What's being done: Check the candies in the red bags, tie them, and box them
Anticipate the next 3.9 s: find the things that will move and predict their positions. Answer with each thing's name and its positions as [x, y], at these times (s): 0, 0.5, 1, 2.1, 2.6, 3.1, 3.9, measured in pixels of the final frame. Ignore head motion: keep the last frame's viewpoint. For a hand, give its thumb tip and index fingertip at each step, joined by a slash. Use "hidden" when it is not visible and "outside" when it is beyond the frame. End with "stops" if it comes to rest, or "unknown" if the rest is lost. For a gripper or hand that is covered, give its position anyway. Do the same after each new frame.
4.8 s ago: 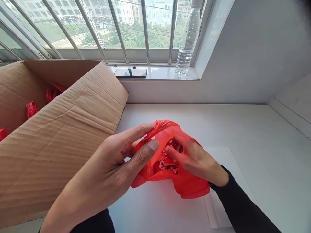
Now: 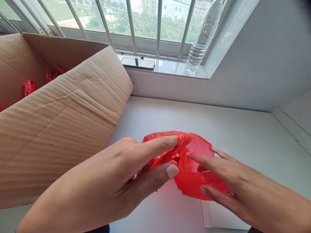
red plastic bag of wrapped candies: [182, 162] [187, 163] [183, 160] [179, 153] [188, 150] [182, 153] [237, 166]
left hand: [166, 174]/[190, 151] [164, 173]/[196, 144] [165, 168]/[189, 138] [161, 148]/[173, 124] [162, 131]/[163, 111] [148, 112]/[141, 111] [245, 188]/[225, 145]

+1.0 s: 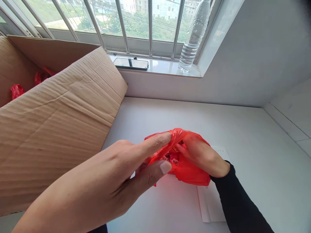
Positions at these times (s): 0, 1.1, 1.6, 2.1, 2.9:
red plastic bag of wrapped candies: [177, 159] [174, 152] [179, 148] [176, 152] [223, 161]
left hand: [159, 167]/[180, 136] [153, 148]/[165, 123] [153, 131]/[155, 111] [139, 113]/[132, 112] [230, 181]/[212, 142]
right hand: [178, 141]/[169, 141] [172, 141]/[170, 128] [209, 168]/[196, 147] [217, 154]/[206, 141] [249, 164]/[267, 140]

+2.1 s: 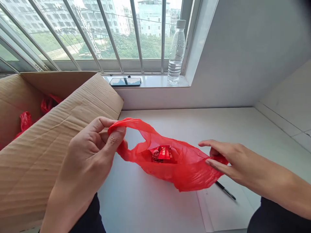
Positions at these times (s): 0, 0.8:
red plastic bag of wrapped candies: [168, 161] [193, 166]
left hand: [129, 130]/[124, 130] [201, 183]/[188, 150]
right hand: [209, 159]/[198, 147] [212, 166]/[218, 146]

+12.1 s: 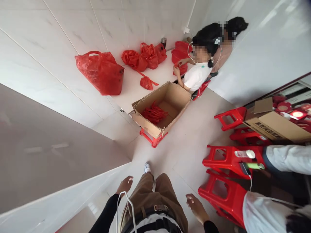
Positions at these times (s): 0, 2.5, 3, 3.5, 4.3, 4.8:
bunch of red bags with long handles: hidden [157, 155] outside hidden hidden hidden
bunch of knotted red bags: hidden hidden [146, 229] outside outside hidden
left hand: [136, 176]/[134, 175] [165, 165]/[153, 169] outside unknown

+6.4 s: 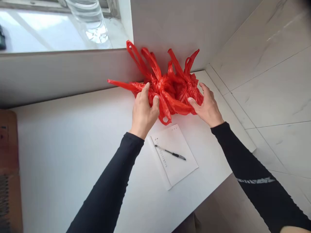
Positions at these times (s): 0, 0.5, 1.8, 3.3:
bunch of red bags with long handles: [156, 92] [166, 96] stops
bunch of knotted red bags: [186, 91] [191, 95] stops
small knotted red bag: hidden [135, 108] [135, 108] [137, 166]
left hand: [157, 98]/[152, 83] [147, 172]/[150, 162] [121, 222]/[122, 200] [125, 200]/[123, 201]
right hand: [189, 100]/[200, 83] [202, 173]/[196, 164] [143, 166]/[140, 154] [145, 213]/[141, 226]

